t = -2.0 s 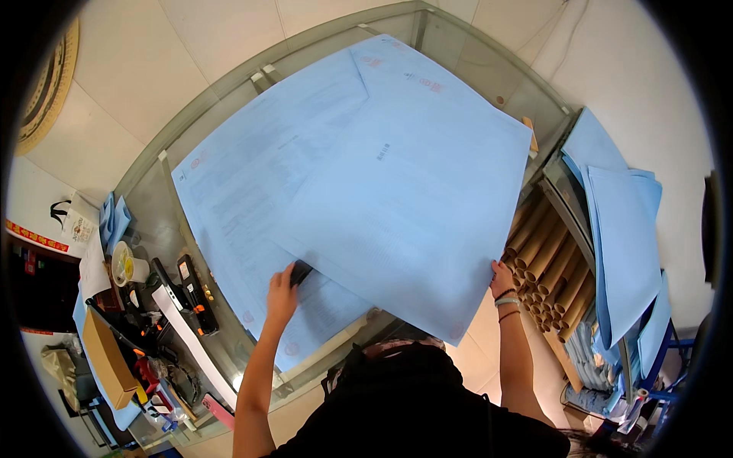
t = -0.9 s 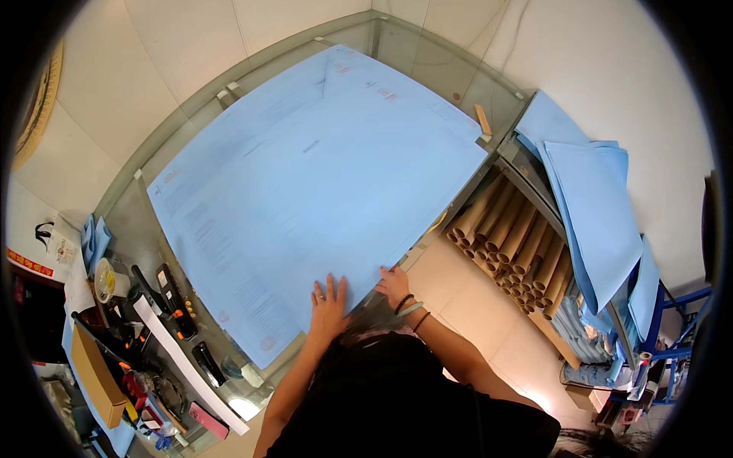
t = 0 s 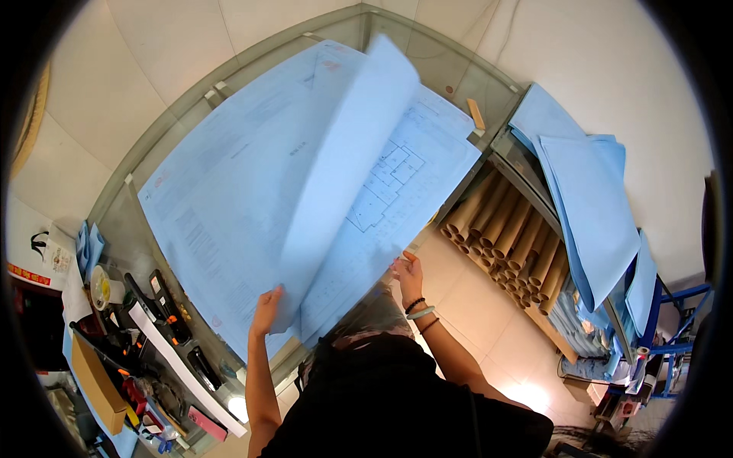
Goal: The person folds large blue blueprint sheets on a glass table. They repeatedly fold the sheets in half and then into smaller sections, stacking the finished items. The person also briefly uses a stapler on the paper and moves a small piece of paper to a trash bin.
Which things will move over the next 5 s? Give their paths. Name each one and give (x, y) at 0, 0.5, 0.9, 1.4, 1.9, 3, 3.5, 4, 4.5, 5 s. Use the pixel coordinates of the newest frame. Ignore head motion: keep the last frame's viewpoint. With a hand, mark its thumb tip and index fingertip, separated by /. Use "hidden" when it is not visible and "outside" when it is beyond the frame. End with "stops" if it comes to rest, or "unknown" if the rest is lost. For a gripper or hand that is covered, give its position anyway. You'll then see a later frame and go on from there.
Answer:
stapled set of large blue blueprint sheets: (349, 189) (329, 191) (322, 189) (331, 182) (341, 171) (368, 129) (331, 142) (310, 148) (320, 140) (336, 162)
left hand: (278, 286)/(282, 305) (251, 308)/(261, 306) (248, 322)/(258, 321) (262, 307)/(236, 299) (338, 257)/(316, 238) (364, 206)/(359, 215) (235, 176)/(245, 194) (225, 193)/(233, 214) (263, 184)/(262, 200) (273, 182)/(273, 189)
right hand: (397, 261)/(403, 253) (395, 273)/(400, 264) (386, 271)/(392, 260) (404, 221)/(421, 200) (444, 170)/(468, 155) (396, 103)/(410, 81) (327, 172)/(322, 160) (314, 190)/(286, 179) (361, 107)/(357, 84) (342, 166)/(326, 144)

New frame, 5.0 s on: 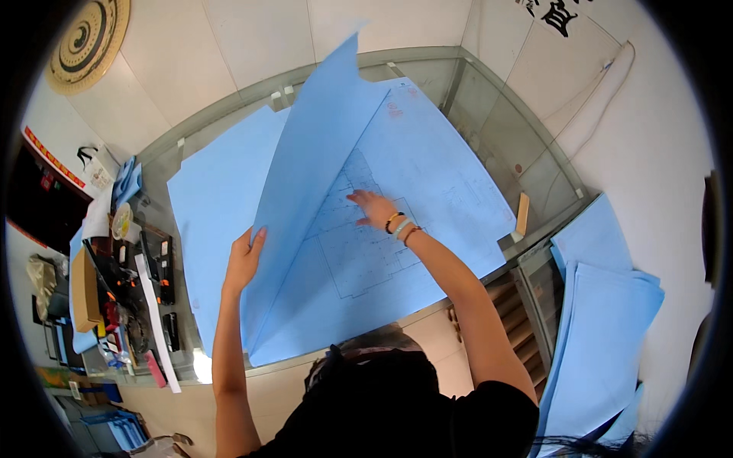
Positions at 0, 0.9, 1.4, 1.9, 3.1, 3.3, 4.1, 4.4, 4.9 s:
stapled set of large blue blueprint sheets: (344, 223) (327, 202) (318, 216) (307, 240) (364, 275) (374, 278) (388, 276) (381, 274) (335, 250)
left hand: (264, 230)/(267, 232) (266, 279)/(262, 261) (260, 274)/(250, 257) (272, 280)/(259, 259) (312, 284)/(305, 260) (318, 294)/(311, 269) (364, 328)/(393, 315) (362, 322)/(381, 308) (234, 240)/(228, 217)
right hand: (358, 223)/(350, 196) (340, 212)/(329, 192) (408, 170)/(408, 161) (535, 225)/(537, 211) (576, 380)/(594, 375) (575, 383)/(594, 379) (578, 393)/(590, 388) (582, 397)/(591, 384) (530, 247)/(553, 227)

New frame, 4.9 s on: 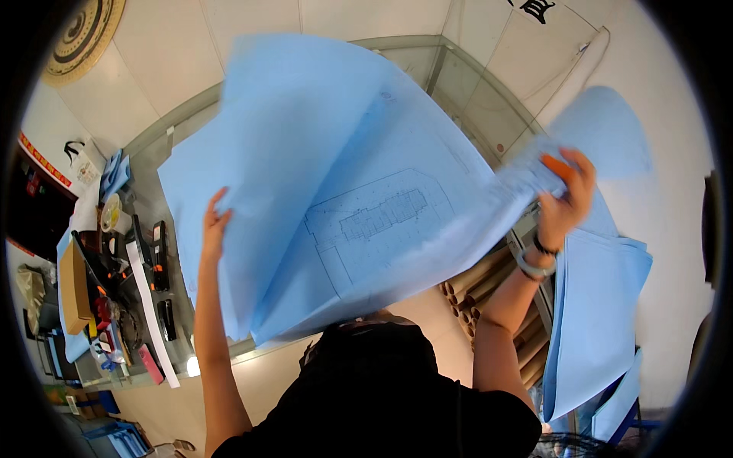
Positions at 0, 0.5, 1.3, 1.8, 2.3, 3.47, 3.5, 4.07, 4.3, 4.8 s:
stapled set of large blue blueprint sheets: (344, 200) (316, 198) (339, 199) (334, 187) (330, 158) (326, 195) (328, 195) (329, 200) (326, 196) (322, 197)
left hand: (232, 212)/(225, 190) (165, 245)/(155, 234) (383, 269)/(385, 234) (310, 153)/(315, 141) (208, 153)/(231, 143) (392, 289)/(402, 259) (393, 292)/(406, 265) (391, 296)/(411, 281) (391, 287)/(403, 275) (314, 205)/(316, 186)
right hand: (530, 179)/(548, 161) (434, 217)/(466, 200) (422, 201)/(436, 183) (446, 125)/(470, 108) (419, 144)/(412, 125) (569, 246)/(573, 242) (569, 246)/(573, 241) (570, 243)/(576, 239) (572, 245)/(579, 241) (555, 190)/(562, 183)

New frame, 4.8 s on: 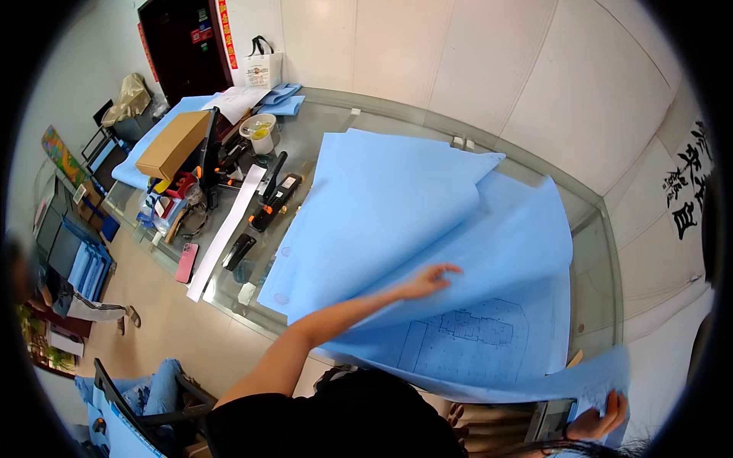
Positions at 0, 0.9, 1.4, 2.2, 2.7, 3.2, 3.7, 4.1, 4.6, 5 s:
stapled set of large blue blueprint sheets: (441, 275) (444, 260) (442, 250) stops
small piece of blue paper: (284, 106) (284, 106) (284, 106) (284, 106) (284, 106) (284, 106) (285, 106) (283, 101) (205, 81) (122, 204)
left hand: (446, 284)/(459, 272) (348, 292)/(351, 272) (299, 361)/(300, 346) (189, 358)/(187, 346) (180, 268)/(178, 252) (196, 237)/(200, 223) (194, 234)/(201, 223) (194, 231)/(199, 222) (199, 228)/(202, 219) (181, 221)/(187, 210)
right hand: (606, 394)/(613, 391) (485, 372)/(498, 356) (417, 321)/(419, 303) (238, 285)/(239, 274) (247, 127)/(250, 119) (285, 117)/(286, 112) (287, 118)/(295, 120) (289, 107)/(296, 109) (214, 82)/(221, 85) (125, 246)/(137, 243)

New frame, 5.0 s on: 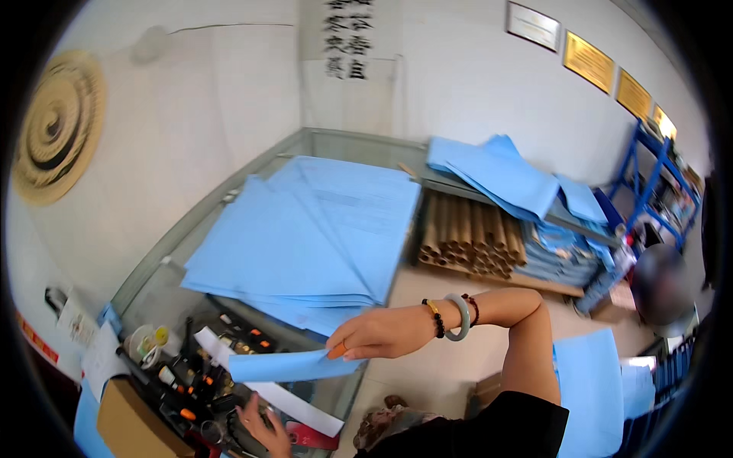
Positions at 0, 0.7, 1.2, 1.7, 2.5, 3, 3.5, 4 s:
small piece of blue paper: (292, 366) (452, 281) (399, 290) (356, 307) (480, 250) (547, 255) (583, 262) (615, 275)
left hand: (267, 409)/(254, 398) (196, 431)/(193, 422) (264, 457)/(253, 455) (272, 456)/(269, 457) (406, 305)/(403, 299) (479, 273)/(480, 274) (542, 249)/(545, 251) (595, 260)/(598, 261)
right hand: (352, 360)/(339, 360) (502, 265)/(493, 271) (452, 260)/(445, 265) (411, 268)/(406, 273) (506, 270)/(497, 270) (558, 281)/(553, 282) (589, 282)/(586, 285) (617, 290)/(614, 294)

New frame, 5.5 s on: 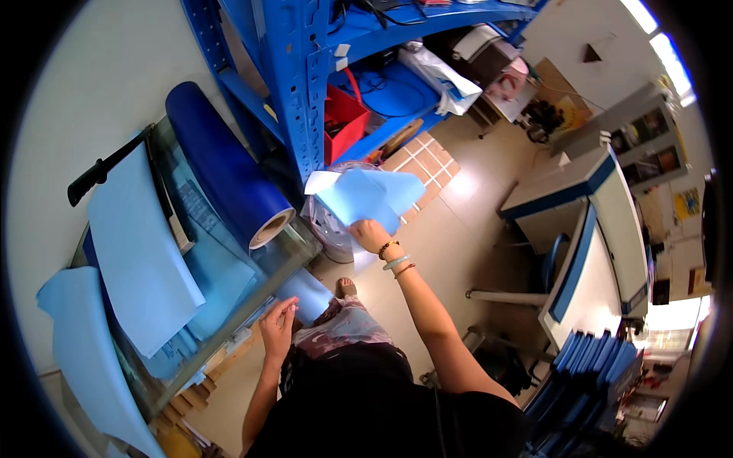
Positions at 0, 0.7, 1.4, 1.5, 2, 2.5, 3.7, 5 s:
small piece of blue paper: (361, 200) (348, 199) (337, 227) (338, 228) (334, 216) (356, 196) hidden hidden
left hand: (291, 307)/(294, 300) (293, 311)/(292, 304) (301, 310)/(301, 305) (305, 312)/(304, 307) (335, 239)/(336, 230) (339, 220)/(346, 211) (266, 451)/(264, 448) outside
right hand: (349, 232)/(349, 231) (340, 231)/(332, 225) (343, 233)/(337, 229) (344, 230)/(339, 228) (342, 229)/(335, 215) (416, 206)/(415, 197) (233, 450)/(229, 451) outside

